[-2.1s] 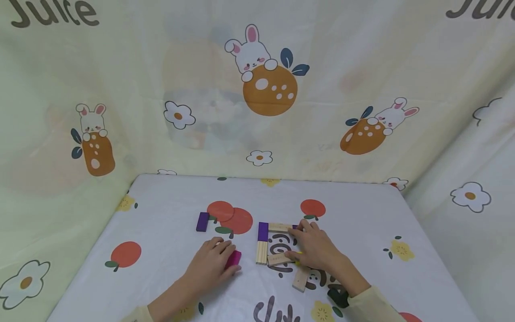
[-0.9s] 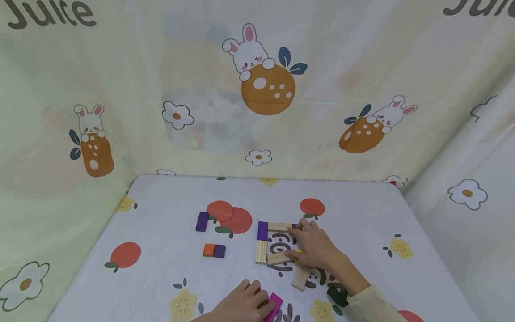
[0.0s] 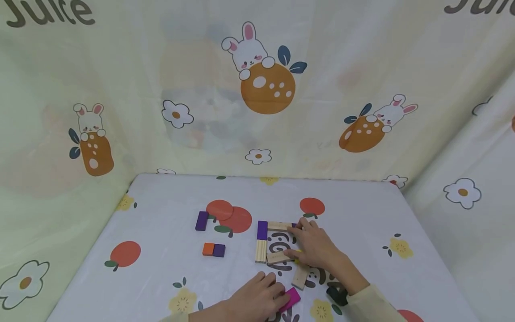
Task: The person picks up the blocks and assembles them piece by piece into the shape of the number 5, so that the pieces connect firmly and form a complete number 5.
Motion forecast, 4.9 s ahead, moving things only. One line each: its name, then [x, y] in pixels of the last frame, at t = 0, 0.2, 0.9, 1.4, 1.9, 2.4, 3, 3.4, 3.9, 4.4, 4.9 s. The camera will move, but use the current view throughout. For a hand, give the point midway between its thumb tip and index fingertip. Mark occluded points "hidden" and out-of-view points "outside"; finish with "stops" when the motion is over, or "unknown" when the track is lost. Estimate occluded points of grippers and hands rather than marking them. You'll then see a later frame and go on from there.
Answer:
purple rectangular block: [202, 221] [202, 221] [202, 221] [202, 221] [202, 219] [202, 217] [202, 217] [201, 217] [209, 225] [235, 256] [258, 302]
left hand: [294, 307] [295, 308] [299, 308] [276, 260] [227, 220] [217, 217] [212, 218] [210, 219] [220, 225] [244, 256] [269, 304]

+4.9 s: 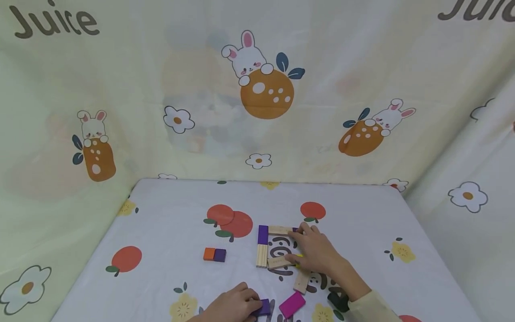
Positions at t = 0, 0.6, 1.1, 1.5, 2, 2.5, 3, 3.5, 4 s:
purple rectangular block: [259, 308] [271, 316] [272, 316] [271, 316] stops
left hand: [270, 310] [282, 320] [283, 320] [283, 319] [276, 310] [270, 284] [233, 252] stops

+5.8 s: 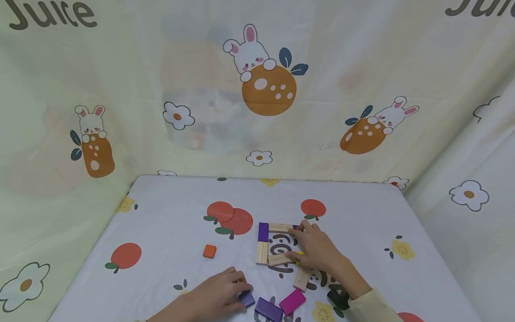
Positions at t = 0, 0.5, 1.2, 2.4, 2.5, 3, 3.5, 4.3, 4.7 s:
small orange square block: [209, 251] [209, 251] [211, 251] [225, 269] [226, 274] [227, 274] [233, 283] [234, 284] [237, 284]
left hand: [260, 296] [260, 290] [227, 247] [232, 258] [234, 262] [239, 275] [245, 281] [246, 281] [249, 281]

